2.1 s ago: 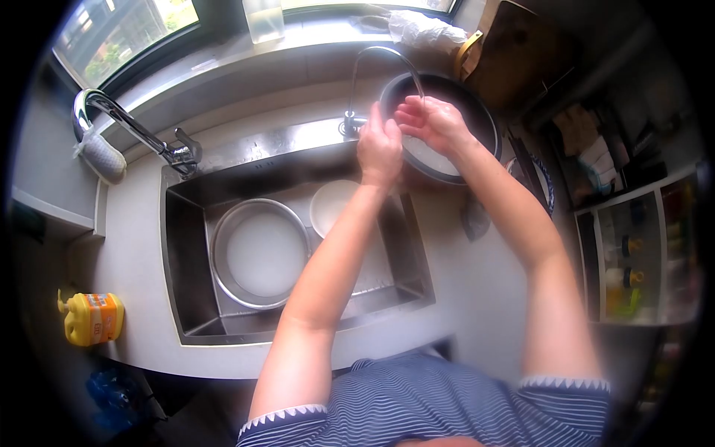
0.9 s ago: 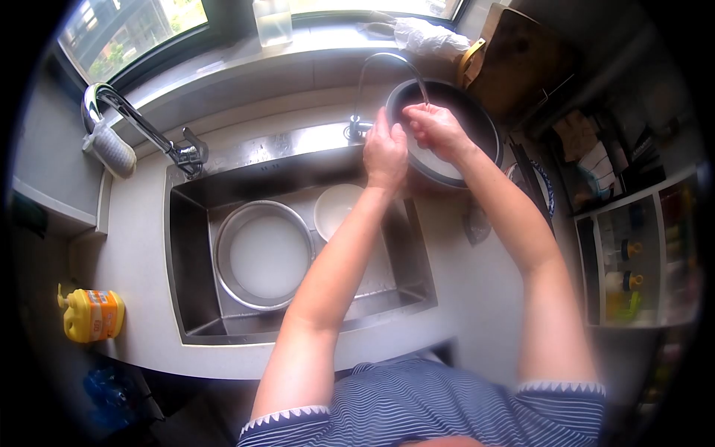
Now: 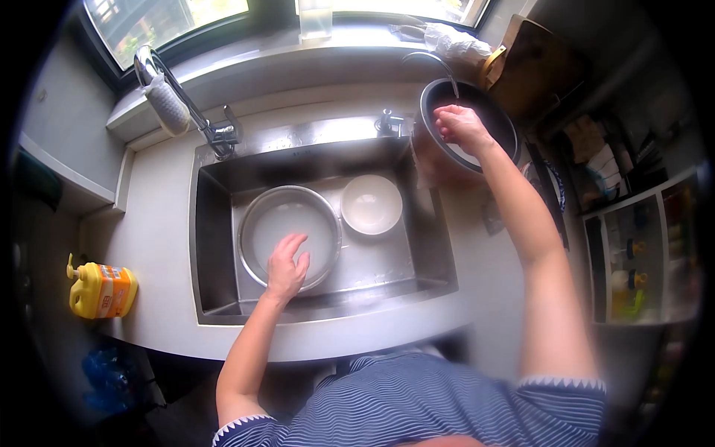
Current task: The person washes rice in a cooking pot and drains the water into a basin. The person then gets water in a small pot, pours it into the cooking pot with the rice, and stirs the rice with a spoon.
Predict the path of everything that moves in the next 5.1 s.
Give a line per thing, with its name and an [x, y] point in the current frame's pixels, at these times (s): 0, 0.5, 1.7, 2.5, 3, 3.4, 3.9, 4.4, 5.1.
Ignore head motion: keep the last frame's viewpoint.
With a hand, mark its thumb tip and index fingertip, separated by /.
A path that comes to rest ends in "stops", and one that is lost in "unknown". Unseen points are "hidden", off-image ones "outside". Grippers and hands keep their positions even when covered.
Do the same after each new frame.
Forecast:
left hand: [306, 254]/[304, 237] [244, 305]/[242, 294] [243, 304]/[244, 296] [240, 301]/[239, 295] [240, 300]/[239, 294] [240, 302]/[239, 297] [249, 431]/[244, 426] outside outside
right hand: [438, 112]/[436, 113] [443, 108]/[440, 108] [460, 120]/[458, 120] [464, 128]/[461, 127] [465, 115]/[463, 112] [366, 198]/[348, 197] [265, 345]/[266, 342] [177, 432]/[178, 430] [116, 426]/[117, 425]

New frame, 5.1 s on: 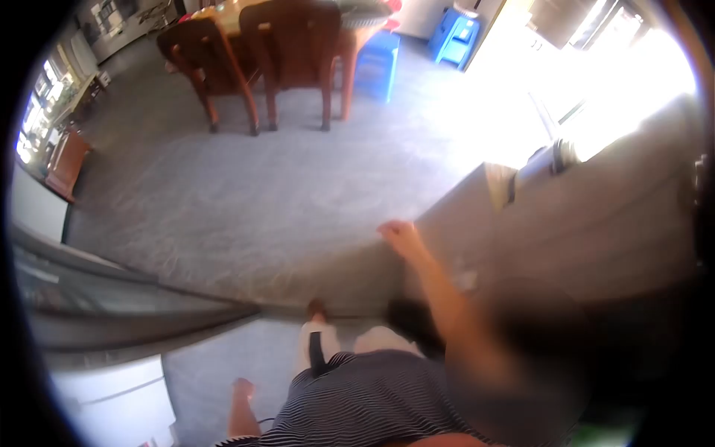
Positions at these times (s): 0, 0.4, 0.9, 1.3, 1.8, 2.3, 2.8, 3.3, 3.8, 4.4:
left hand: [249, 386]/[249, 390] [307, 140]/[307, 139] [319, 121]/[317, 124] [421, 50]/[421, 52] [397, 42]/[395, 44] [425, 14]/[425, 16] [419, 13]/[417, 15] [436, 2]/[436, 3] stops
right hand: [384, 229]/[382, 228] [437, 112]/[434, 115] [474, 91]/[473, 93] [521, 124]/[520, 125] [497, 23]/[496, 25] outside outside outside stops

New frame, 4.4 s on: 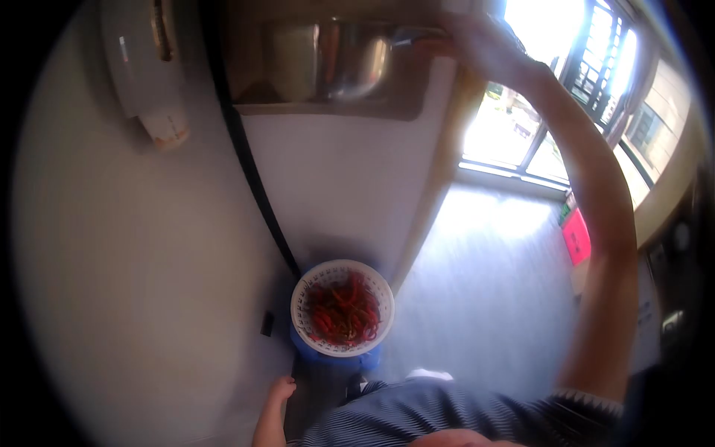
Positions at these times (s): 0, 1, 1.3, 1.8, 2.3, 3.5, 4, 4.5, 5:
small steel saucepan with long handle: [352, 60] [618, 316] [631, 332] [646, 366] [655, 380] hidden [679, 328] [673, 297] [661, 278]
left hand: [294, 386]/[293, 380] [423, 368]/[420, 364] [470, 333]/[467, 332] [581, 316]/[579, 316] [590, 337]/[587, 337] [638, 368]/[636, 368] [645, 360]/[643, 360] [660, 334]/[659, 333] [662, 321]/[660, 320]
right hand: [427, 29]/[430, 33] [626, 336]/[635, 336] [631, 356]/[637, 358] [642, 385]/[645, 388] unknown

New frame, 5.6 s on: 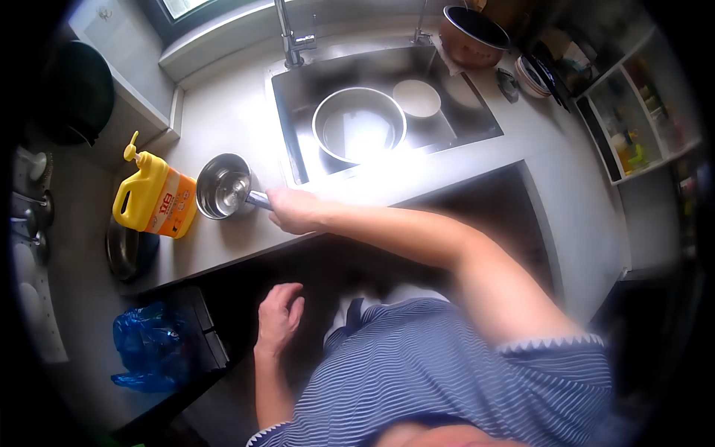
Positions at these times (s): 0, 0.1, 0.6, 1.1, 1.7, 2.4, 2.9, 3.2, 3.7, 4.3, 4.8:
left hand: [300, 299]/[300, 287] [308, 268]/[308, 254] [339, 187]/[334, 178] [444, 21]/[432, 16] [447, 19]/[438, 13] stops
right hand: [274, 218]/[278, 207] [279, 221]/[283, 212] [478, 20]/[472, 21] [460, 50]/[457, 54] [452, 34]/[453, 35] [454, 60]/[448, 62] [452, 39]/[455, 40] [458, 47]/[459, 46] [450, 60]/[443, 60] [455, 54]/[453, 53] [453, 70]/[451, 71]

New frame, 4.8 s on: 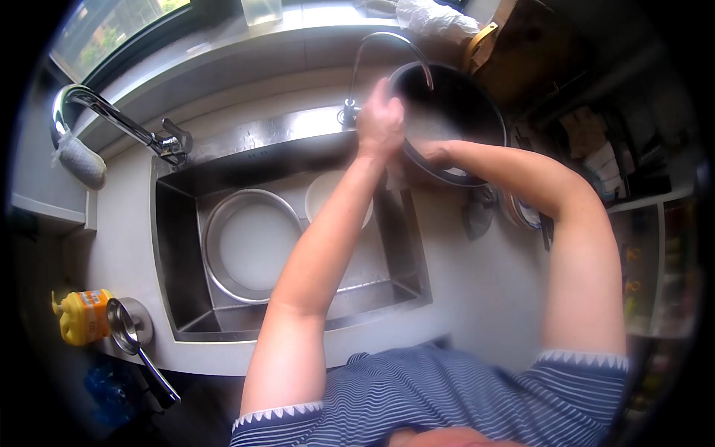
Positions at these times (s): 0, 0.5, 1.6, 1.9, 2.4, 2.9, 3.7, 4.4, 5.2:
right hand: [399, 169]/[400, 164] [400, 124]/[410, 123] [415, 168]/[417, 163] [402, 153]/[406, 147] [423, 153]/[421, 147] [393, 143]/[390, 134] [396, 153]/[393, 145] [396, 138]/[393, 135] [392, 172]/[387, 169]

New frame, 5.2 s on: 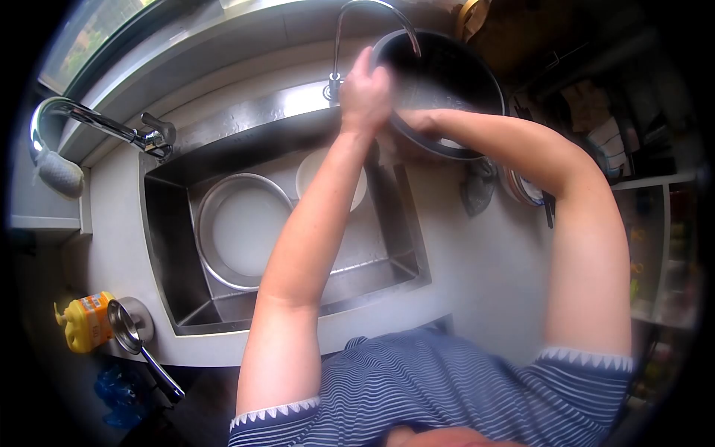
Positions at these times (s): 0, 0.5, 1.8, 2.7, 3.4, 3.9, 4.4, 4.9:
left hand: [380, 67]/[368, 51] [381, 66]/[368, 50] [379, 66]/[366, 50] [378, 65]/[365, 50] [377, 62]/[367, 51] [351, 112]/[353, 112] [359, 81]/[361, 83] [392, 88]/[368, 91]
right hand: [384, 146]/[379, 143] [391, 128]/[391, 122] [395, 76]/[388, 83] [396, 61]/[388, 70] [402, 84]/[401, 90] [441, 110]/[441, 108] [451, 118]/[449, 119] [490, 83]/[490, 62]

